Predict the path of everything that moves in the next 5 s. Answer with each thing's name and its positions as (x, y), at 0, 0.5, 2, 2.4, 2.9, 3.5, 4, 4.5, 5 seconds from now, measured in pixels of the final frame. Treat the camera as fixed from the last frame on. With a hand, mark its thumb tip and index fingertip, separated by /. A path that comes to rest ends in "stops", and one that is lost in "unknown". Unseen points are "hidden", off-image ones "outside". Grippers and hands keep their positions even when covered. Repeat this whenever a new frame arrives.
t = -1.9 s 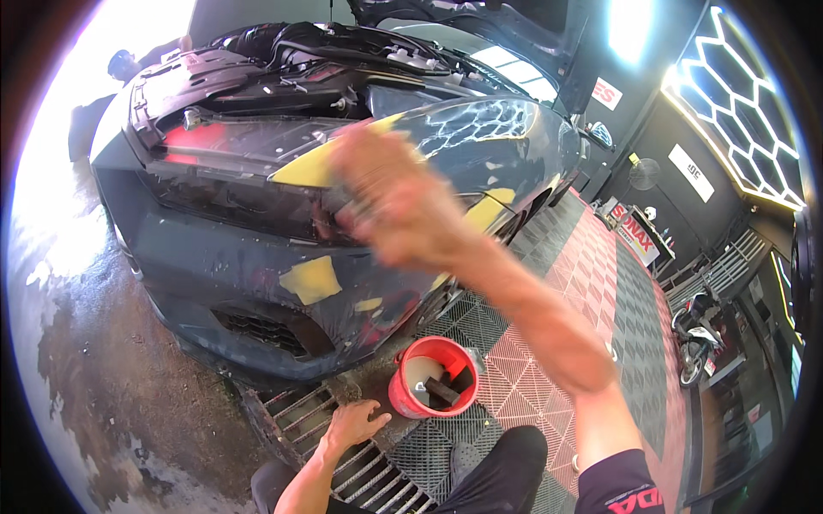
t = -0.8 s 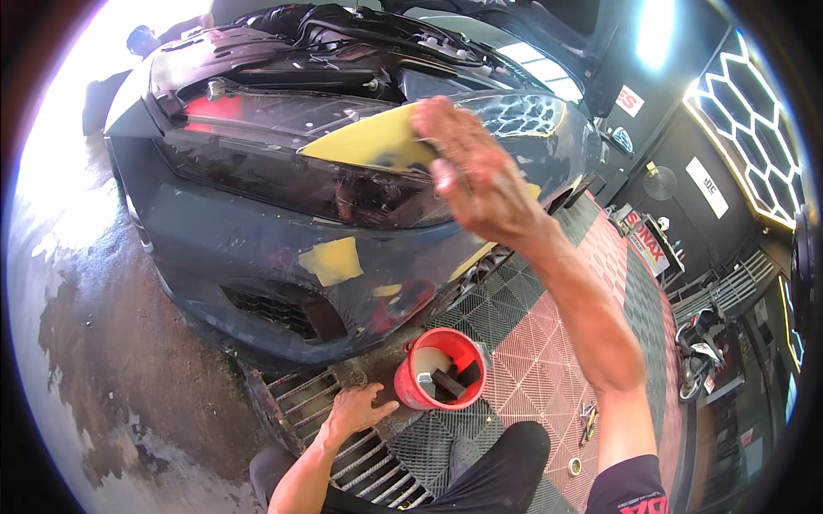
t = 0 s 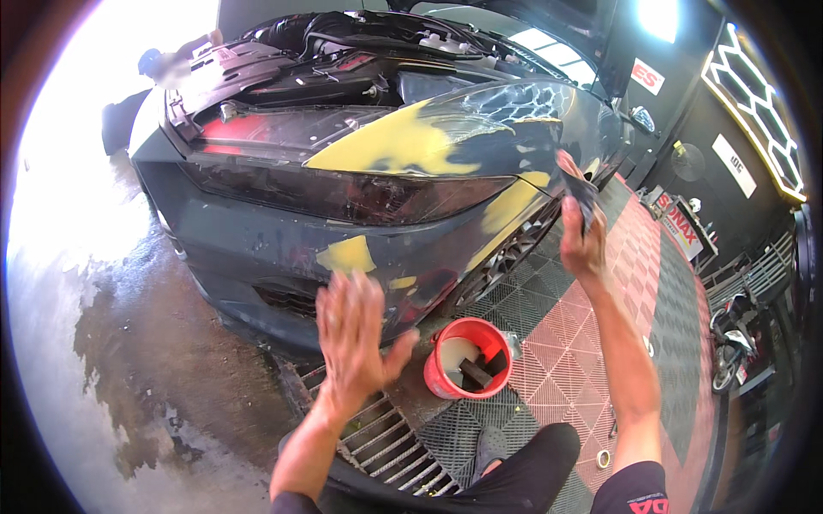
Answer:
dark sandpaper-wrapped sanding block: (580, 195) (591, 284) (528, 316) (511, 310) (441, 311) (324, 178) (359, 154) (388, 154) (371, 232)
left hand: (413, 330)/(374, 285) (490, 207)/(446, 137) (400, 227)/(352, 164) (467, 240)/(434, 172) (436, 314)/(425, 262) (351, 184)/(335, 162) (396, 172)/(368, 156) (419, 173)/(392, 152) (394, 234)/(373, 221)
right hand: (562, 203)/(556, 163) (589, 289)/(585, 268) (530, 320)/(525, 313) (512, 315)/(507, 307) (445, 288)/(444, 278) (447, 224)/(452, 191) (447, 298)/(453, 314) (446, 331)/(452, 337) (420, 377)/(434, 378)

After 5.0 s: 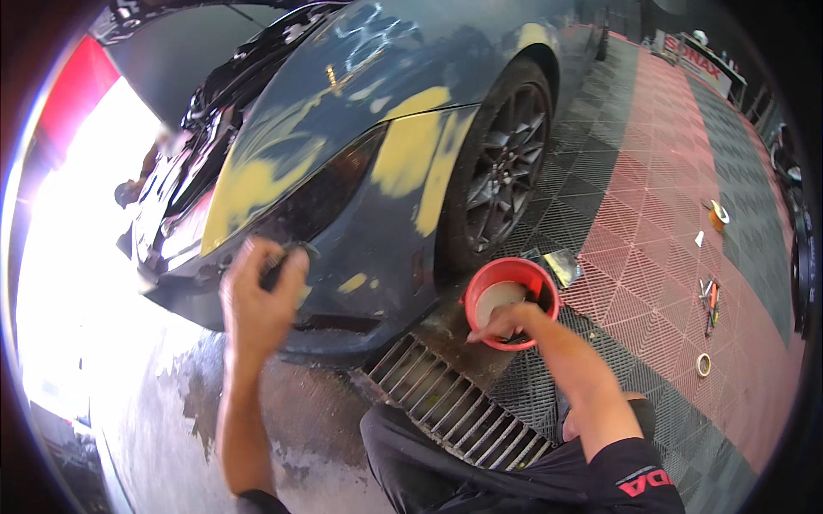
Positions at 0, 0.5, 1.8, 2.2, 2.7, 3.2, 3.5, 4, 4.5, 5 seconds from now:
dark sandpaper-wrapped sanding block: (279, 266) (456, 363) (491, 307) (408, 252) (345, 115) (361, 96) (358, 98) (380, 92) (425, 83) (359, 78)
left hand: (298, 256)/(279, 254) (453, 364)/(452, 349) (485, 315)/(484, 303) (405, 242)/(400, 231) (360, 120)/(346, 103) (369, 111)/(355, 91) (368, 111)/(358, 93) (389, 103)/(373, 87) (430, 96)/(415, 72) (378, 89)/(368, 61)
right hand: (470, 339)/(495, 329) (493, 366)/(499, 361) (371, 112)/(360, 79) (445, 106)/(465, 115) (449, 152)/(445, 166) stops

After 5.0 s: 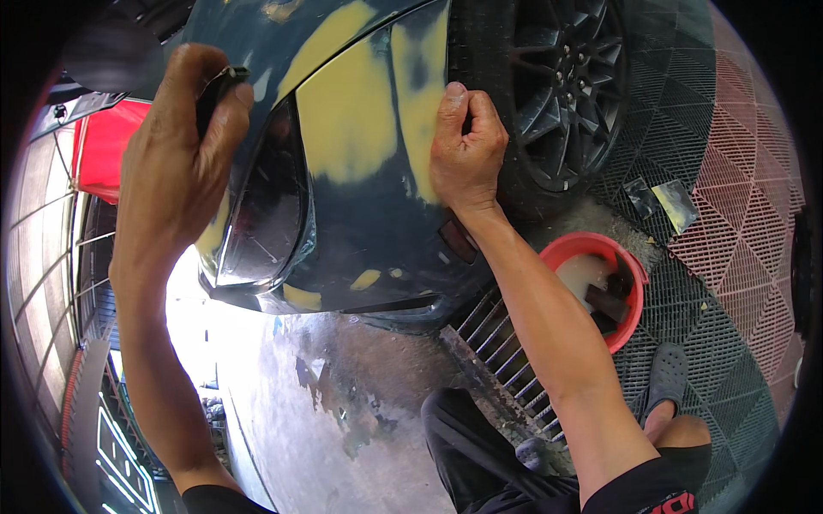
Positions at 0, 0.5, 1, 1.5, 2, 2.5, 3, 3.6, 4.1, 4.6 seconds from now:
dark sandpaper-wrapped sanding block: (219, 95) (271, 102) (282, 83) (301, 83) (301, 84) (312, 66) (323, 50) (278, 93) hidden hidden
left hand: (246, 90)/(226, 64) (280, 101)/(272, 88) (290, 86)/(277, 83) (314, 68)/(304, 64) (310, 74)/(301, 69) (361, 32)/(346, 26) (334, 49)/(317, 42) (285, 88)/(270, 83) (393, 9)/(387, 1) (244, 128)/(238, 122)
right hand: (445, 90)/(445, 113) (439, 90)/(440, 115) (437, 90)/(439, 115) (431, 95)/(433, 117) (431, 95)/(434, 116) (439, 89)/(440, 112) (432, 91)/(437, 111) (434, 90)/(436, 114) (435, 93)/(436, 116) (498, 116)/(502, 148)

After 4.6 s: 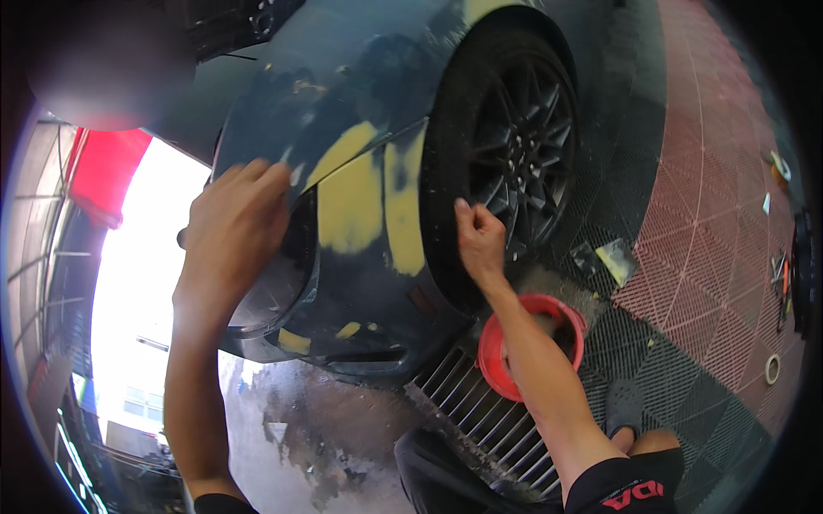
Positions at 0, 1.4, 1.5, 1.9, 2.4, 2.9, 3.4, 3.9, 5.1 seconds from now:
dark sandpaper-wrapped sanding block: hidden (443, 381) (444, 384) (440, 383) (413, 379) (410, 378) (380, 356) (326, 236) (305, 212)
left hand: (279, 204)/(274, 199) (449, 387)/(447, 364) (451, 389)/(449, 365) (447, 387)/(440, 360) (421, 383)/(405, 356) (414, 383)/(407, 360) (388, 354)/(374, 332) (337, 237)/(322, 220) (306, 215)/(308, 214)
right hand: (458, 205)/(460, 230) (383, 153)/(325, 171) (389, 151)/(325, 176) (375, 174)/(330, 180) (372, 171)/(336, 172) (365, 181)/(332, 182) (352, 224)/(319, 225) (444, 105)/(427, 102) (442, 127)/(431, 126)

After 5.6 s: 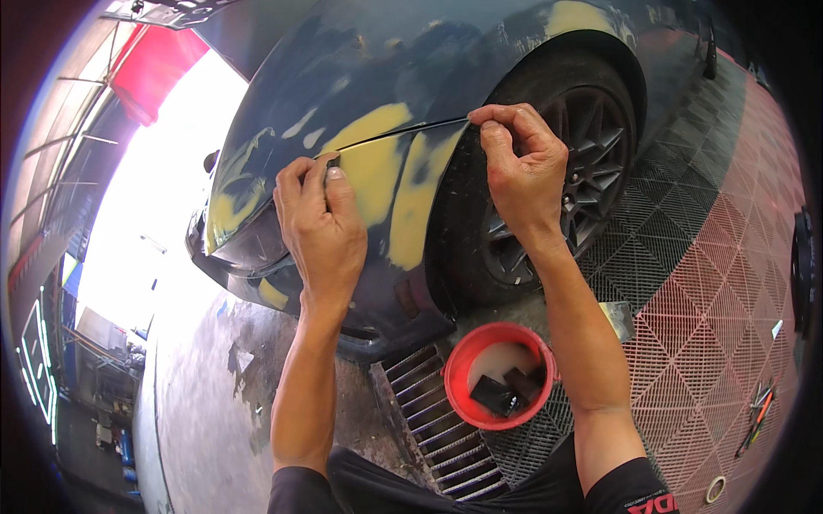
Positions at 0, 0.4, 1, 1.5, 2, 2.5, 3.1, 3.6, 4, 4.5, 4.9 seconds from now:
dark sandpaper-wrapped sanding block: (331, 166) (332, 169) (327, 161) (308, 253) (389, 182) (492, 345) (514, 355) (458, 423) (375, 449) (260, 403) (206, 289)
left hand: (331, 176)/(328, 160) (338, 177)/(329, 162) (319, 173)/(322, 168) (330, 237)/(316, 215) (403, 203)/(385, 168) (500, 357)/(491, 346) (501, 365)/(488, 351) (473, 417)/(443, 422) (378, 448)/(376, 441) (261, 400)/(266, 376) (205, 298)/(213, 270)
right hand: (484, 128)/(472, 122) (483, 129)/(469, 123) (467, 133)/(454, 130) (461, 140)/(446, 139) (445, 195)/(441, 200) (503, 355)/(508, 360) (516, 356)/(524, 361) (266, 232)/(244, 214) (270, 286)/(245, 263) (281, 99)/(283, 95) (343, 14)/(366, 10)

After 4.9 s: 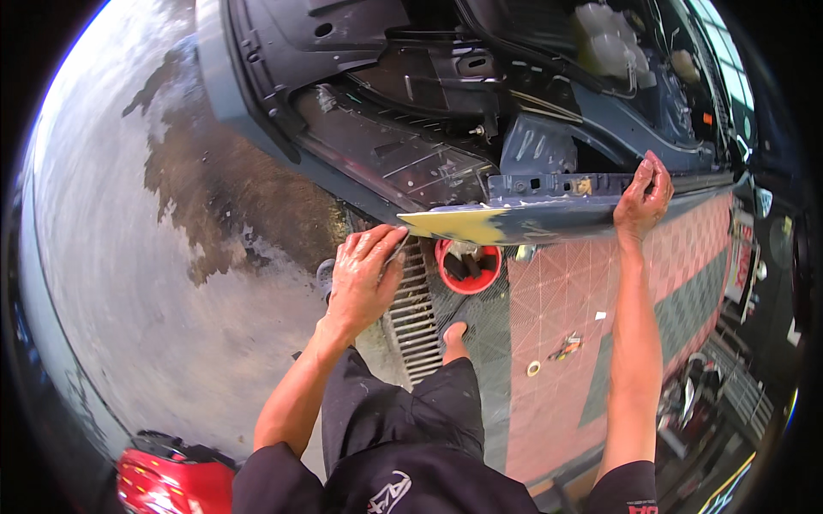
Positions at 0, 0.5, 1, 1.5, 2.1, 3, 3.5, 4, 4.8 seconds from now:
dark sandpaper-wrapped sanding block: (395, 251) (424, 235) (471, 232) (459, 231) (439, 237) (406, 226) (390, 232) (400, 226) (502, 221)
left hand: (395, 260)/(401, 230) (415, 243)/(429, 217) (459, 239)/(475, 213) (461, 241)/(479, 212) (425, 243)/(439, 217) (401, 234)/(414, 217) (399, 236)/(412, 216) (414, 235)/(426, 212) (501, 229)/(511, 207)

